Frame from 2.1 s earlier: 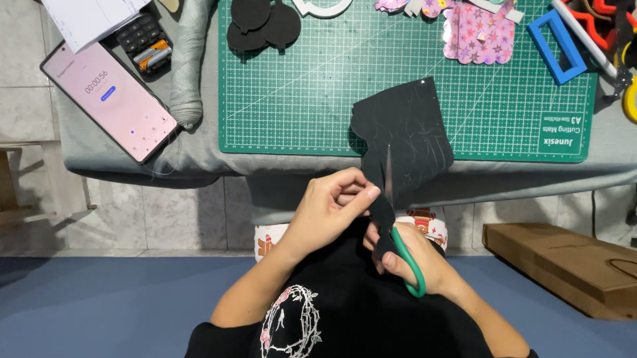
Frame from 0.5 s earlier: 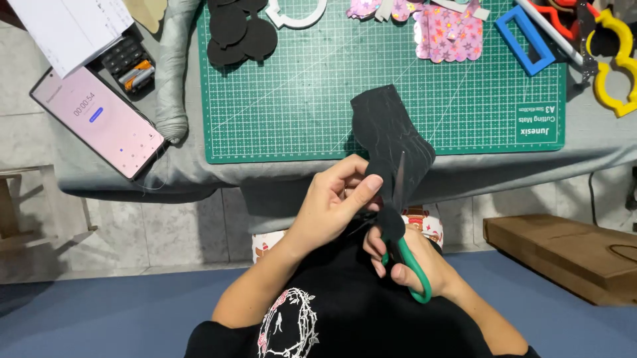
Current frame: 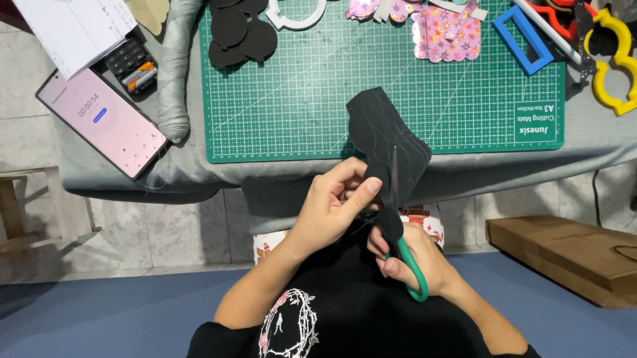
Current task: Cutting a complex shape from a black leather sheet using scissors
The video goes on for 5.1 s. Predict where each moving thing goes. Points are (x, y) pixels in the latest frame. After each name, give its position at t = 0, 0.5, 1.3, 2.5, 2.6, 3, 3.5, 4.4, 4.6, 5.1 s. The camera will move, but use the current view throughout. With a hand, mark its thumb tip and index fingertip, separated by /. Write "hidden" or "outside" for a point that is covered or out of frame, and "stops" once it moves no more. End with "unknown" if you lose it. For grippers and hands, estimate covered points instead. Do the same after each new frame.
green-handled scissors: (395, 225) (394, 224) (381, 224) (372, 199) (372, 199) (374, 198) (374, 196) (379, 194) (380, 196) (382, 198)
black leather sheet: (389, 142) (390, 143) (359, 111) (351, 105) (352, 104) (357, 101) (371, 102) (379, 108) (386, 116) (391, 123)
left hand: (377, 183)/(375, 190) (377, 183)/(369, 194) (352, 191)/(351, 208) (345, 162)/(345, 174) (344, 163)/(346, 174) (347, 165)/(338, 180) (342, 160)/(334, 177) (350, 158)/(323, 185) (356, 162)/(327, 187) (357, 166)/(328, 190)
right hand: (385, 262)/(387, 255) (383, 262)/(387, 255) (376, 285)/(358, 247) (361, 237)/(357, 229) (359, 239)/(359, 230) (361, 238)/(359, 222) (359, 238)/(359, 233) (367, 236)/(377, 230) (377, 241)/(376, 232) (378, 243)/(388, 231)

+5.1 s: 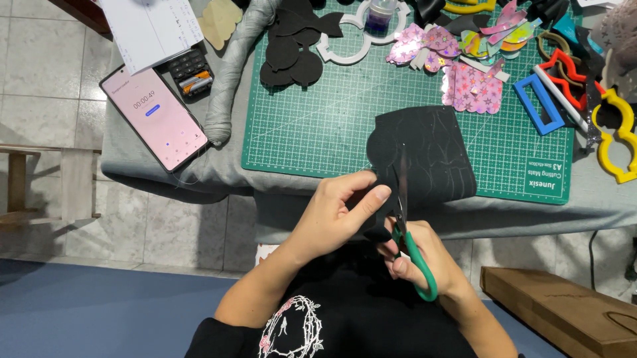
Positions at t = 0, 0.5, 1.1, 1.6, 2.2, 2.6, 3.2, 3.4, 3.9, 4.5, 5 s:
green-handled scissors: (402, 224) (406, 225) (410, 228) (408, 229) (411, 236) (404, 238) (399, 230) stops
black leather sheet: (422, 157) (429, 164) (431, 174) (434, 182) (434, 183) (438, 198) (450, 192) (453, 192) (446, 188) (442, 181) (435, 173)
left hand: (385, 190)/(355, 209) (391, 193)/(379, 211) (390, 199)/(371, 215) (392, 202)/(384, 216) (389, 192)/(377, 209) (392, 193)/(375, 209) (391, 194)/(373, 217) (390, 196)/(375, 217) (391, 194)/(375, 218) (394, 191)/(392, 201) (394, 192)/(387, 205)
right hand: (396, 264)/(401, 256) (401, 268)/(391, 253) (404, 272)/(405, 261) (407, 277)/(402, 258) (415, 284)/(399, 267) (409, 282)/(389, 271) (397, 280)/(386, 259) (397, 281)/(390, 260) (390, 282)/(393, 261) (387, 275)/(397, 258) (390, 269)/(384, 261)

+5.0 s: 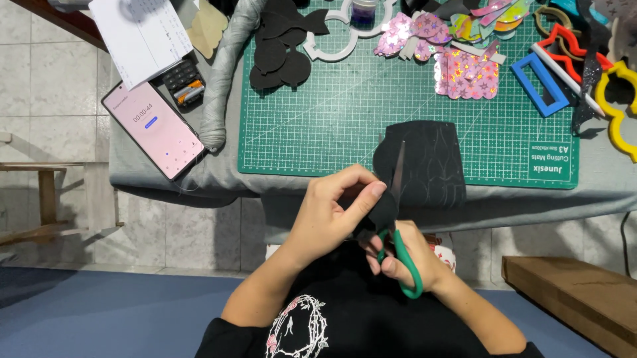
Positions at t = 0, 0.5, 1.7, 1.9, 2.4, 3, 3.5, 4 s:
black leather sheet: (422, 165) (420, 172) (419, 170) (419, 170) (420, 170) (422, 166) (425, 166) (425, 152)
left hand: (381, 186)/(376, 200) (378, 189)/(377, 198) (379, 190)/(376, 203) (379, 190)/(375, 203) (384, 174)/(370, 189) (387, 178)/(370, 194) (391, 175)/(380, 186) (390, 172)/(391, 181)
right hand: (382, 264)/(382, 256) (384, 272)/(383, 252) (372, 258)/(377, 255) (371, 257)/(378, 257) (372, 255)/(382, 255) (378, 252)/(382, 262) (380, 254)/(386, 252) (387, 252)/(370, 240)

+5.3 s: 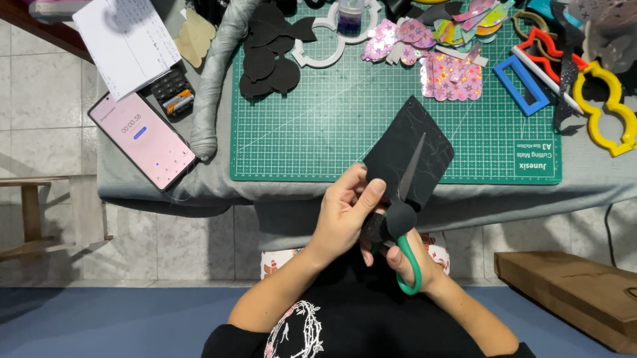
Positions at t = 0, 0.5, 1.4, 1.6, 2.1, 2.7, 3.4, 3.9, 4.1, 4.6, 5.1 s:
green-handled scissors: (401, 217) (398, 219) (399, 210) (399, 210) (400, 213) (403, 212) (403, 212) (406, 214) (407, 216) (409, 219) (415, 217)
black leather sheet: (410, 154) (409, 155) (414, 160) (415, 160) (419, 161) (421, 163) (434, 169) (438, 176) (439, 181) (442, 190) (443, 194)
left hand: (380, 184)/(365, 196) (374, 181)/(361, 195) (381, 175)/(377, 191) (380, 174)/(378, 192) (377, 172)/(373, 188) (381, 178)/(378, 195) (392, 181)/(375, 196) (389, 181)/(364, 198) (390, 184)/(362, 200) (391, 192)/(368, 208) (395, 186)/(384, 204)
right hand: (392, 253)/(360, 212) (380, 254)/(364, 237) (396, 257)/(369, 249) (395, 253)/(373, 248) (386, 254)/(384, 253) (399, 263)/(391, 251) (404, 263)/(387, 251) (403, 259)/(397, 251) (402, 263)/(400, 254) (404, 268)/(399, 254) (411, 266)/(412, 254)

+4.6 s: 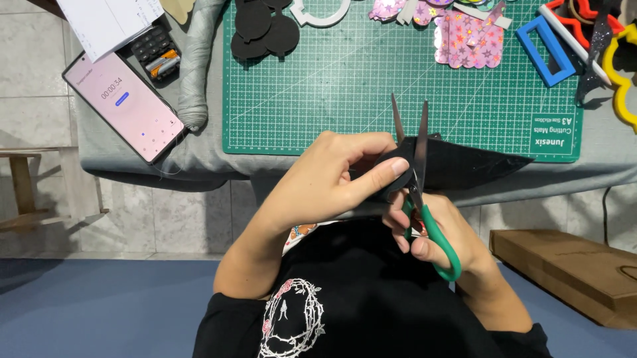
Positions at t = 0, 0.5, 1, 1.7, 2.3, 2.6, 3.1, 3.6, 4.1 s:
green-handled scissors: (418, 195) (425, 194) (425, 195) (425, 197) (415, 186) (416, 183) (418, 175) (450, 139) (468, 95)
black leather sheet: (460, 164) (461, 168) (457, 175) (447, 172) (452, 153) (452, 151) (458, 138) (469, 119) (464, 88)
black glittery bow-shaped cutout: hidden hidden hidden hidden hidden hidden hidden (390, 134) (383, 95)
left hand: (403, 165)/(375, 183) (407, 158)/(394, 179) (405, 165)/(390, 183) (403, 169)/(379, 188) (413, 154)/(402, 171) (412, 153)/(404, 170) (407, 127)/(403, 139) (421, 103)/(398, 106) (443, 47)/(414, 59)
right hand: (413, 247)/(405, 232) (421, 245)/(418, 232) (421, 250)/(414, 230) (413, 249)/(427, 237) (394, 232)/(379, 239) (394, 224)/(387, 232) (408, 226)/(400, 210) (451, 199)/(453, 182) (453, 150)/(482, 143)

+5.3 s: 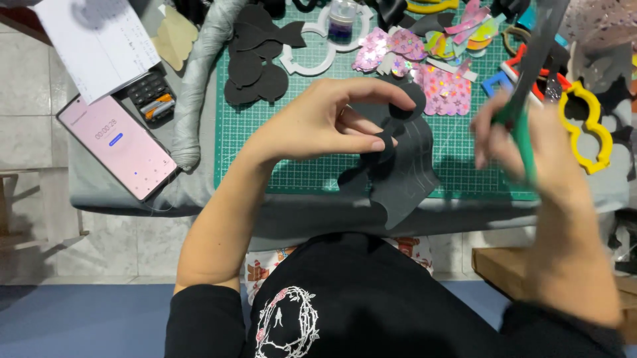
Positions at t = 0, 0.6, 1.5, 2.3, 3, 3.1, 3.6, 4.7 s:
green-handled scissors: (520, 104) (438, 171) (432, 170) (484, 184) (524, 195) (533, 195) (476, 189) (567, 152)
black leather sheet: (404, 164) (404, 164) (404, 164) (404, 164) (404, 164) (404, 164) (397, 152) (369, 200)
black glittery bow-shaped cutout: (383, 139) (387, 146) (385, 146) (318, 64) (301, 80) stops
left hand: (383, 144)/(407, 109) (389, 152)/(420, 120) (388, 159)/(424, 126) (293, 113)/(321, 95) (259, 47)/(280, 43) (298, 76)/(324, 42) (369, 142)/(356, 71) (374, 207)/(375, 204)
right hand: (485, 129)/(477, 137) (439, 223)/(454, 200) (434, 223)/(451, 200) (456, 224)/(480, 202) (475, 212)/(497, 209) (480, 207)/(494, 209) (432, 203)/(452, 212) (499, 132)/(521, 135)

